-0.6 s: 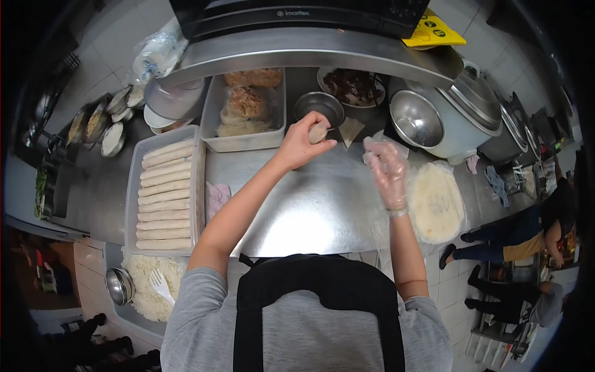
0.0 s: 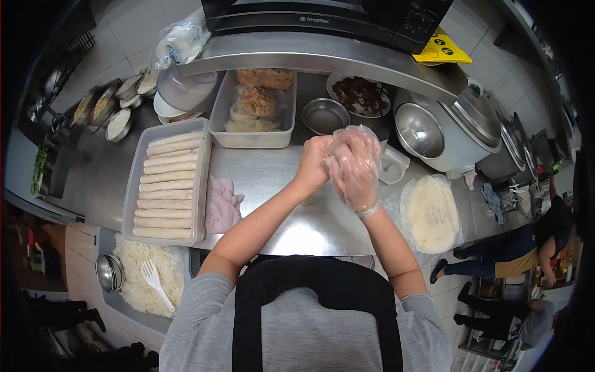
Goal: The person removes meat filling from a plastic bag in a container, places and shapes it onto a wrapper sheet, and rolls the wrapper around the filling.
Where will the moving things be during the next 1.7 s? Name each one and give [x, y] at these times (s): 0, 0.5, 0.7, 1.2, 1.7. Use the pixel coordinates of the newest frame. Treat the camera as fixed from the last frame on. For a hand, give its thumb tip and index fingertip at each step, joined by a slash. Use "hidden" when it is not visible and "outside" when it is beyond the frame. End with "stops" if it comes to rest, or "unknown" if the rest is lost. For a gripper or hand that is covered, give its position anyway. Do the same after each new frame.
filled spring roll: [324, 160] [321, 183] [321, 168] [320, 179] hidden
left hand: [348, 153]/[348, 149] [359, 163]/[356, 163] [353, 139]/[350, 126] [344, 155]/[333, 158] [352, 167]/[344, 165]
right hand: [330, 160]/[330, 140] [333, 164]/[331, 145] [330, 163]/[331, 150] [335, 172]/[331, 160] [333, 172]/[331, 154]

